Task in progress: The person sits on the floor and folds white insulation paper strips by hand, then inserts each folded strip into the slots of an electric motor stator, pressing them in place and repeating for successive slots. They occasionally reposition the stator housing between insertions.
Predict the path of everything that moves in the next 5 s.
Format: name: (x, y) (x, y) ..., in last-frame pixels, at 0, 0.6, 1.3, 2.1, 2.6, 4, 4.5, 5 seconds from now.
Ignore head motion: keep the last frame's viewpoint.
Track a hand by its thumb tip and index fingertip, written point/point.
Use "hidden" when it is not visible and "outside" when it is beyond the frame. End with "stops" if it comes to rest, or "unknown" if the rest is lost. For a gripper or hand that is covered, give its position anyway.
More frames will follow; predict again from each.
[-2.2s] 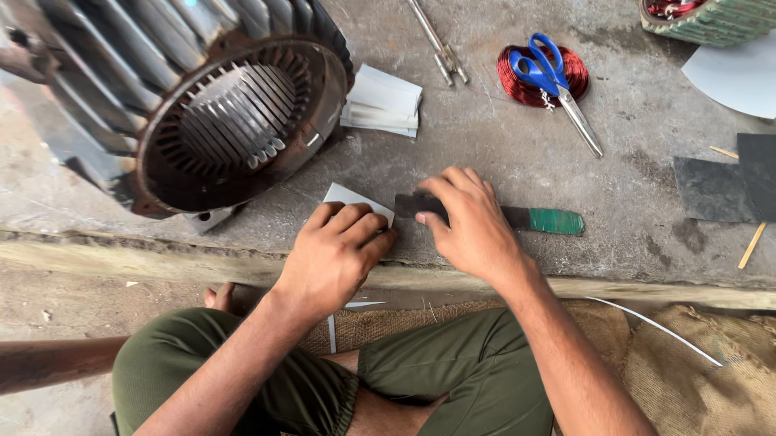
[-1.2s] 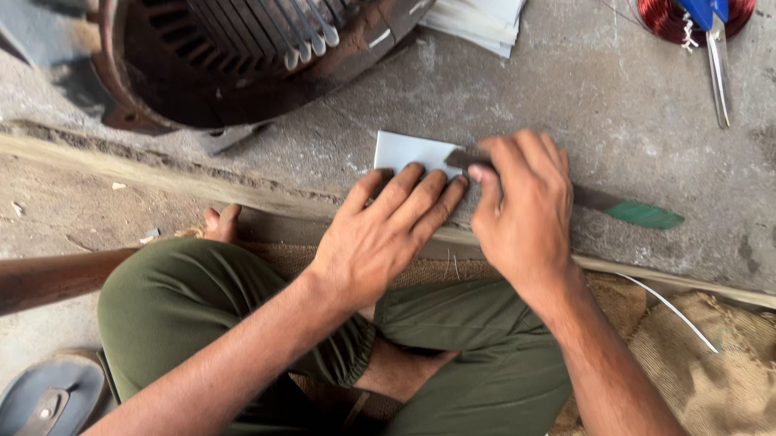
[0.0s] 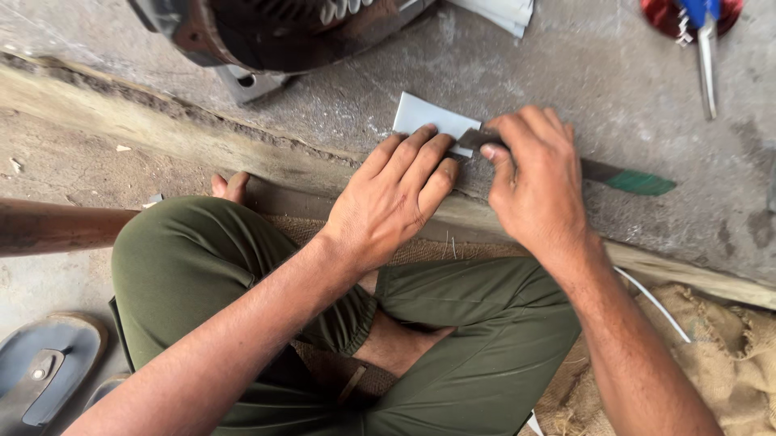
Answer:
white insulation paper strip: (435, 124) (435, 121) (457, 116) (458, 120) (459, 119) (469, 110) (450, 126) (456, 126)
metal blade with green taped handle: (576, 167) (585, 169) (618, 172) (596, 170) (629, 173) stops
left hand: (430, 190)/(449, 154) (413, 192)/(457, 140) (448, 194)/(476, 152) (445, 190)/(464, 145) (450, 200)/(490, 149) (424, 149)/(465, 117) (456, 209)/(479, 155) (454, 204)/(493, 149)
right hand: (497, 147)/(492, 134) (497, 162)/(496, 146) (529, 145)/(536, 126) (504, 155)/(503, 139) (542, 133)/(551, 117) stops

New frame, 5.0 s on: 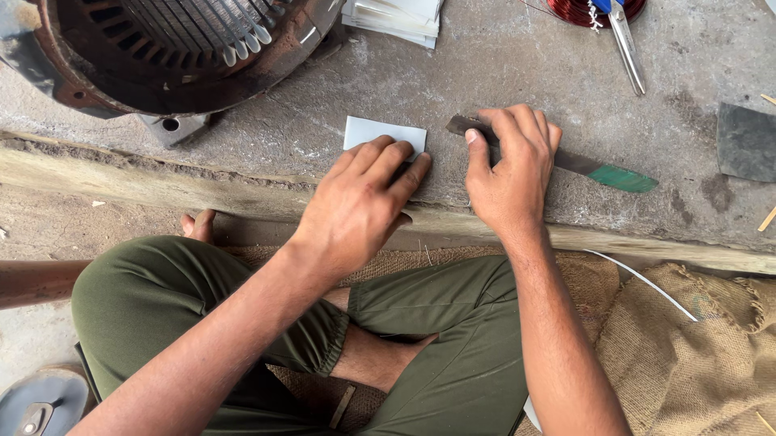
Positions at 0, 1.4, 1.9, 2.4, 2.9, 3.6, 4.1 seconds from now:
white insulation paper strip: (386, 137) (390, 131) (390, 133) (387, 129) (385, 131) (395, 196) (374, 225)
metal blade with green taped handle: (557, 157) (531, 141) (535, 152) (531, 165) (528, 147) (507, 126) (507, 126)
left hand: (400, 210)/(423, 152) (379, 215)/(425, 145) (395, 197)/(403, 159) (380, 203)/(400, 153) (380, 202)/(423, 147) (383, 200)/(374, 171) (355, 203)/(353, 180)
right hand: (471, 135)/(479, 117) (444, 123)/(445, 110) (448, 144)/(445, 130) (449, 167)/(444, 151) (443, 137)/(443, 121) (457, 143)/(455, 126) (400, 203)/(395, 201)

